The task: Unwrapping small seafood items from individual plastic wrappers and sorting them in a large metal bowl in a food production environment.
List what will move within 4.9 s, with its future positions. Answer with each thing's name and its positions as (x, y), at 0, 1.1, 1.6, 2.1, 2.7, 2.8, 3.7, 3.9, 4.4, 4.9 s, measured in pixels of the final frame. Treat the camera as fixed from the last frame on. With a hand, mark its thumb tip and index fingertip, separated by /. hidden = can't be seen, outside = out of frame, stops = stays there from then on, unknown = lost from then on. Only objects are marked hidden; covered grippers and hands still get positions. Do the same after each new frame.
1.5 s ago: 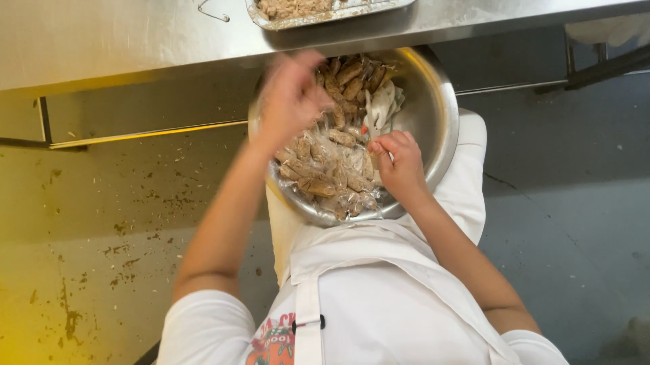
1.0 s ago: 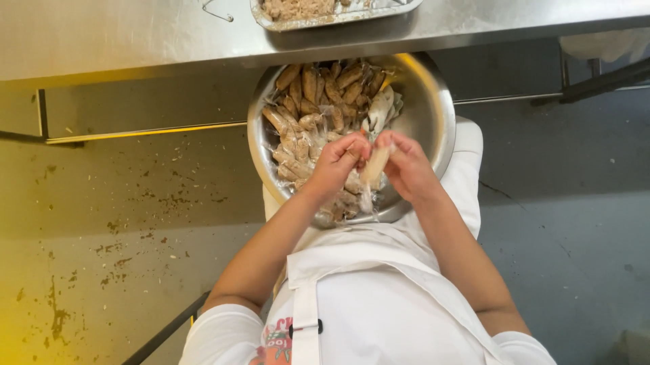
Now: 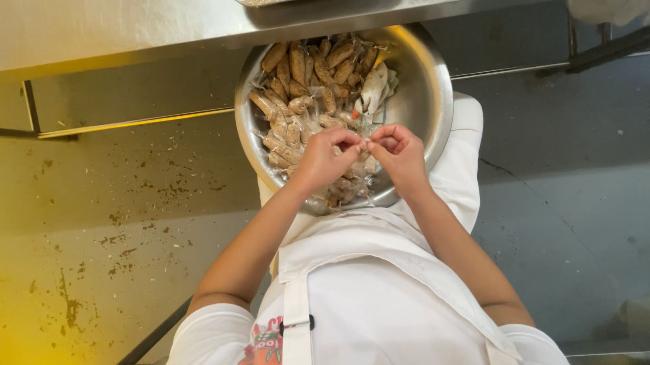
white cloth: (375, 87) (379, 93) (382, 118) (340, 87) stops
small plastic-wrapped beige food roll: (366, 162) (411, 129) (393, 142) hidden hidden hidden hidden hidden hidden hidden
small plastic-wrapped beige food roll: hidden hidden hidden hidden hidden (354, 153) (358, 158) (358, 154) (450, 124) (355, 126)
left hand: (361, 150)/(363, 144) (360, 111)/(370, 109) (373, 89)/(378, 94) (309, 86)/(322, 72) (326, 136)/(330, 126) (360, 163)/(364, 158) (315, 119)/(325, 106) (347, 150)/(357, 122) (314, 11)/(317, 31) (345, 131)/(341, 101)
right hand: (366, 143)/(373, 134) (417, 112)/(405, 116) (392, 123)/(387, 127) (357, 141)/(351, 130) (346, 139)/(324, 169) (362, 115)/(336, 134) (355, 142)/(346, 149) (354, 140)/(349, 154) (457, 132)/(442, 131) (354, 127)/(355, 129)

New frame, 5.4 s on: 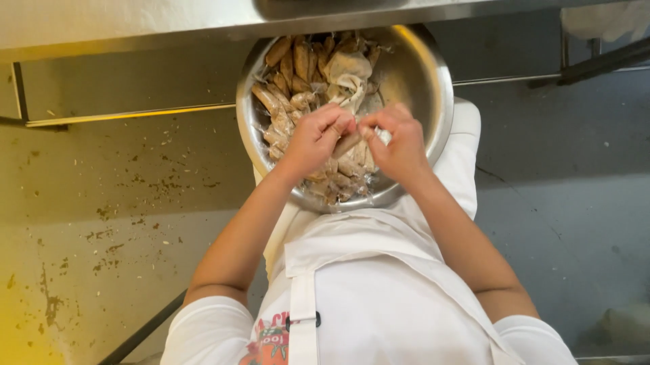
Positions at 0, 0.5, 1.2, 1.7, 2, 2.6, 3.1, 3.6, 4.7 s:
white cloth: (347, 77) (347, 77) (347, 77) (393, 127) (394, 125) (382, 141) (370, 110) (355, 129) (355, 129)
small plastic-wrapped beige food roll: (347, 144) (356, 158) (372, 146) (397, 145) (390, 142) (391, 119) (386, 138) (400, 140) (378, 175)
left hand: (349, 116)/(354, 129) (353, 151)/(354, 150) (363, 145)/(362, 145) (398, 142)/(399, 110) (381, 105)/(388, 103) (381, 122)/(394, 118) (392, 132)/(390, 133) (403, 160)/(405, 170) (380, 150)/(378, 168)
right hand: (358, 129)/(360, 128) (359, 150)/(358, 145) (368, 150)/(364, 143) (404, 128)/(398, 125) (399, 157)/(398, 162) (439, 124)/(425, 123) (377, 135)/(381, 124) (396, 117)/(392, 120) (388, 161)/(389, 160)

